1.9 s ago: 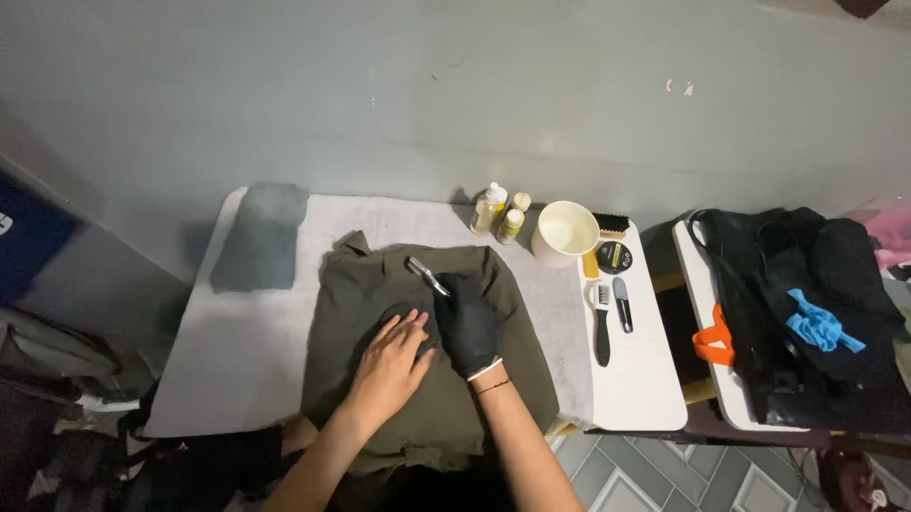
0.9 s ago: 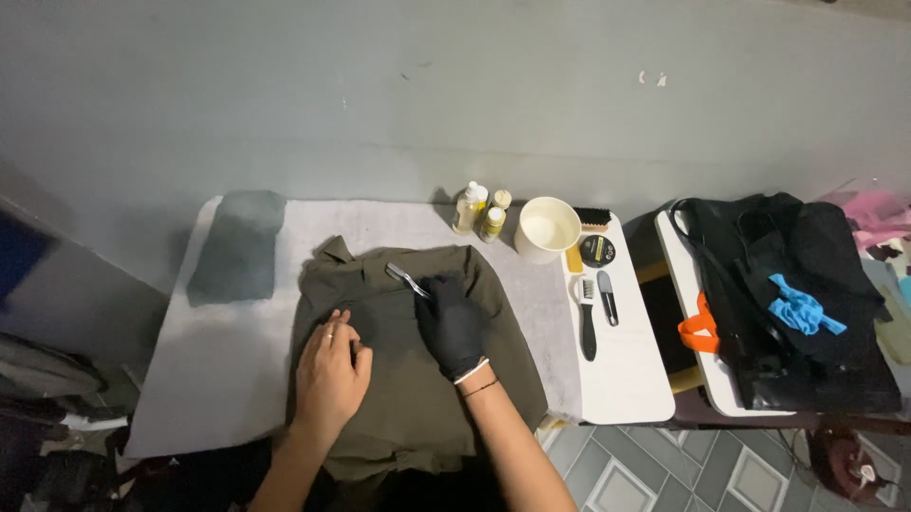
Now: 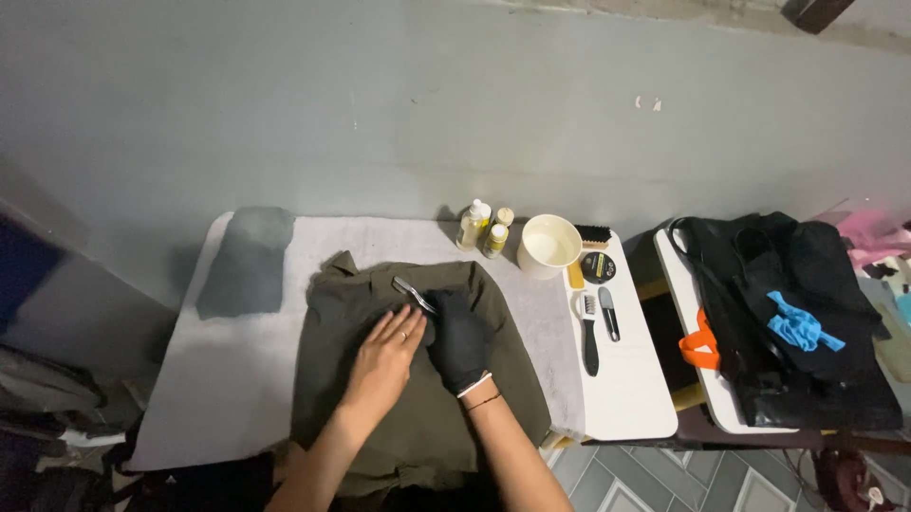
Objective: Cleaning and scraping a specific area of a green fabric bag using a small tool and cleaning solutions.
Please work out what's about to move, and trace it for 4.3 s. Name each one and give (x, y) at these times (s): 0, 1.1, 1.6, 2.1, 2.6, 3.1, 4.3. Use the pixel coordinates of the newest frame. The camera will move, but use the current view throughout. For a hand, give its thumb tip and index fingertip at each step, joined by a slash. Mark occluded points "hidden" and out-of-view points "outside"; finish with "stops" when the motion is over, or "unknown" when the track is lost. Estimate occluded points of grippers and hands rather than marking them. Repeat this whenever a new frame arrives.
left hand: (405, 347)/(421, 321) (366, 367)/(387, 326) (386, 349)/(403, 321) (320, 386)/(323, 360) (343, 340)/(352, 301) (292, 313)/(293, 306) (357, 374)/(380, 333)

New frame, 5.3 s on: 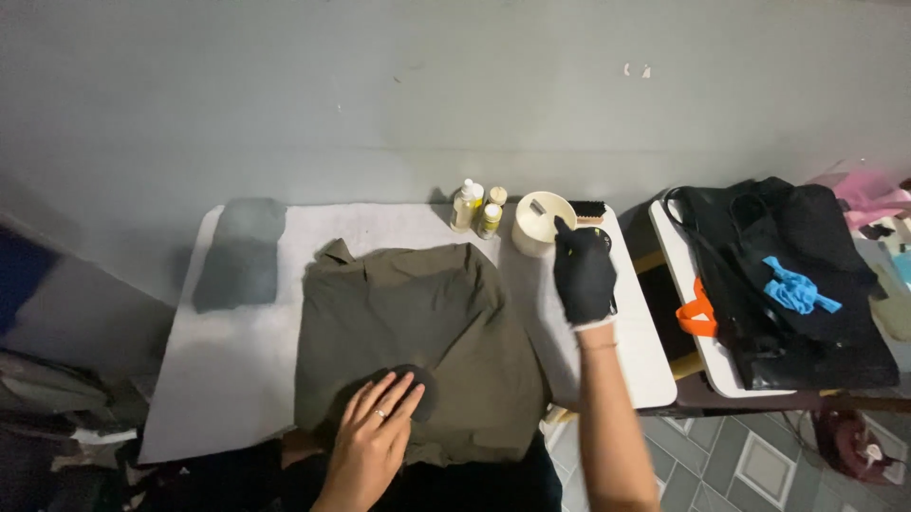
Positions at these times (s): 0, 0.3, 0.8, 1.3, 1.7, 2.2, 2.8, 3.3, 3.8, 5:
small toothbrush with clear neck: (552, 219) (556, 219) (562, 223) (488, 283) (463, 280) (458, 278) (459, 302) (460, 269) (480, 286) (493, 275)
left hand: (409, 418)/(424, 386) (395, 408)/(407, 372) (328, 331)/(333, 317) (412, 370)/(397, 327) (372, 277)/(363, 272) (391, 258)/(372, 252) (364, 291)/(353, 273) (370, 320)/(372, 284) (355, 324)/(304, 273) (355, 317)/(359, 278)
right hand: (563, 239)/(555, 220) (567, 219)/(563, 224) (568, 235)/(566, 228) (502, 286)/(490, 274) (473, 297)/(468, 283) (462, 291)/(454, 278) (466, 322)/(459, 306) (463, 285)/(460, 254) (480, 310)/(481, 296) (482, 290)/(497, 274)

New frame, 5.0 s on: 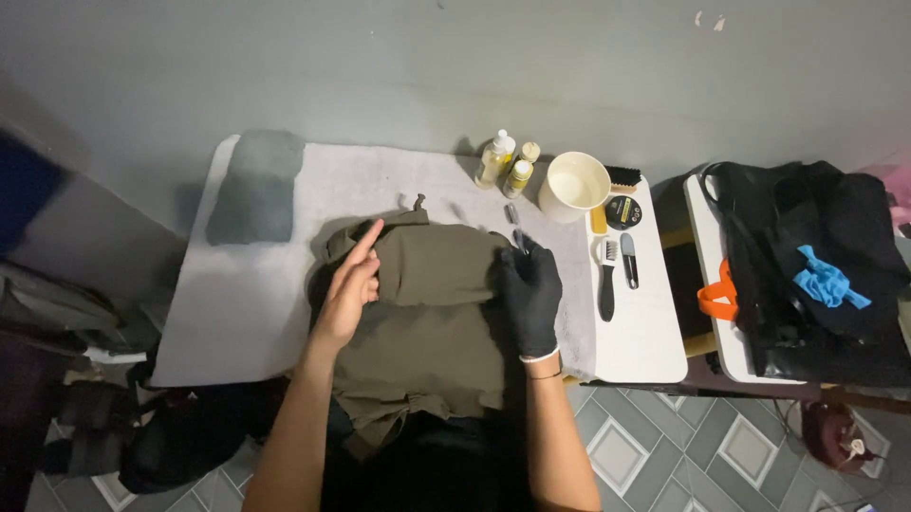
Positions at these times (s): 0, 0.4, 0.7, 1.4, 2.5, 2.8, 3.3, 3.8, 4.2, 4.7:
small toothbrush with clear neck: (518, 235) (406, 268) (407, 275) (404, 292) (420, 294) (427, 285) (409, 295) (412, 286) (412, 284) (425, 271)
left hand: (374, 264)/(380, 224) (355, 248)/(377, 213) (340, 255)/(365, 233) (332, 250)/(377, 232) (323, 247)/(381, 226) (315, 246)/(383, 220) (315, 255)/(380, 231) (323, 263)/(380, 234) (316, 261)/(385, 233) (335, 270)/(367, 227)
right hand: (506, 249)/(522, 235) (423, 289)/(413, 266) (417, 292)/(415, 278) (418, 306)/(410, 298) (429, 317)/(424, 316) (437, 307)/(431, 302) (426, 315)/(422, 311) (420, 304)/(413, 292) (419, 301)/(416, 290) (436, 288)/(429, 277)

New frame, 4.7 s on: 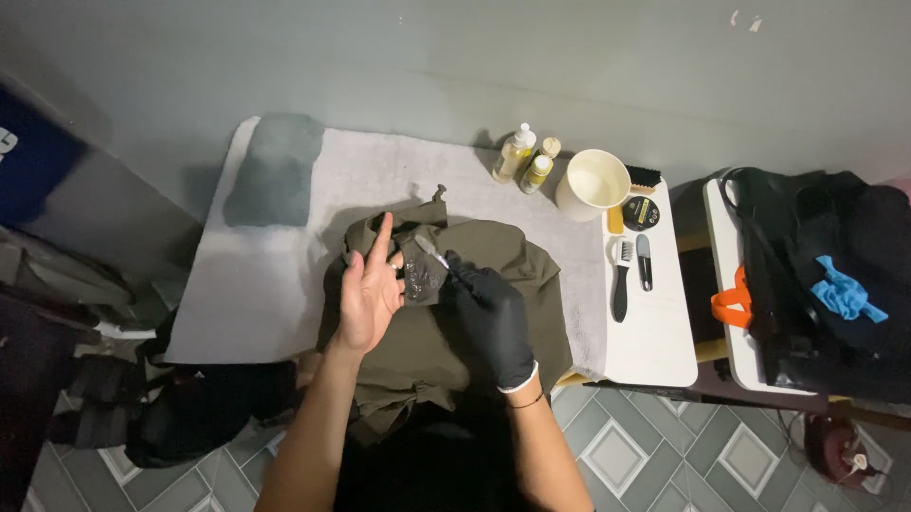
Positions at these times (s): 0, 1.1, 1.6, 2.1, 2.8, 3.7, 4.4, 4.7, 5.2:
small toothbrush with clear neck: (441, 260) (603, 184) (613, 180) (613, 186) (573, 236) (432, 281) (422, 277) (422, 281) (425, 263)
left hand: (352, 255)/(384, 214) (383, 279)/(389, 262) (379, 303)/(384, 288) (391, 300)/(391, 286) (374, 281)/(389, 275) (366, 286)/(402, 273) (365, 290)/(401, 277) (367, 295)/(400, 275) (368, 303)/(398, 279)
right hand: (451, 278)/(444, 267) (617, 194)/(612, 189) (624, 198)/(617, 204) (624, 203)/(619, 207) (576, 245)/(563, 250) (441, 304)/(441, 286) (429, 284)/(422, 281) (438, 286)/(444, 307) (434, 278)/(436, 265)

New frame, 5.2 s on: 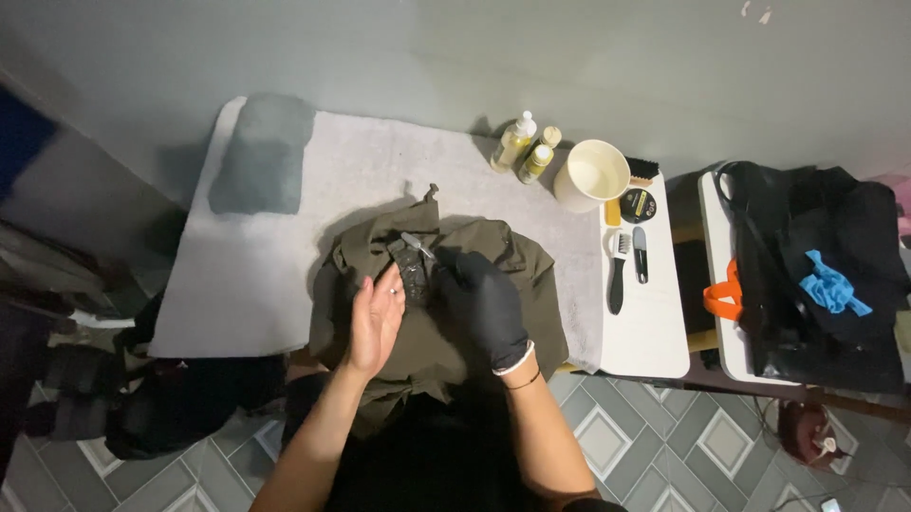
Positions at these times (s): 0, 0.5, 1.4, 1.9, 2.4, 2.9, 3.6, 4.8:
small toothbrush with clear neck: (428, 253) (425, 260) (440, 254) (442, 265) (438, 276) (448, 268) (518, 251) (457, 278)
left hand: (365, 291)/(395, 267) (372, 296)/(399, 274) (374, 291)/(400, 269) (366, 264)/(391, 259) (366, 255)/(390, 253) (372, 257)/(383, 264) (395, 269)/(385, 242) (401, 260)/(401, 283)
right hand: (438, 268)/(439, 255) (430, 265)/(434, 265) (450, 275)/(449, 266) (454, 285)/(453, 272) (450, 288)/(448, 281) (455, 285)/(450, 283) (526, 273)/(528, 262) (470, 309)/(463, 281)

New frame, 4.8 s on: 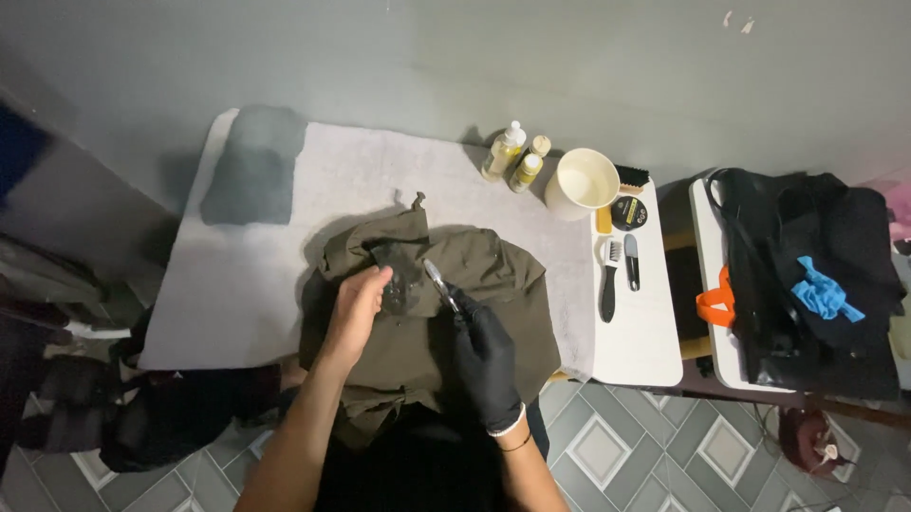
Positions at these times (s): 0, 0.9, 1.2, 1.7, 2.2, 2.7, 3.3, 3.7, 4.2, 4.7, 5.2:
small toothbrush with clear neck: (444, 289) (570, 219) (594, 184) (589, 187) (576, 218) (449, 284) (437, 292) (422, 287) (430, 279) (439, 295) (457, 280)
left hand: (388, 272)/(389, 294) (417, 274)/(388, 272) (412, 271)/(393, 271) (398, 267)/(374, 297) (387, 246)/(363, 247) (381, 263)/(358, 291) (358, 261)/(360, 281) (365, 264)/(354, 289) (362, 265)/(355, 290) (372, 261)/(385, 257) (382, 263)/(369, 282)
right hand: (458, 320)/(450, 292) (571, 240)/(570, 221) (609, 200)/(607, 186) (602, 204)/(598, 194) (590, 231)/(577, 219) (459, 304)/(457, 293) (440, 312)/(437, 306) (432, 311)/(429, 308) (446, 302)/(439, 296) (449, 317)/(446, 309) (466, 303)/(464, 293)

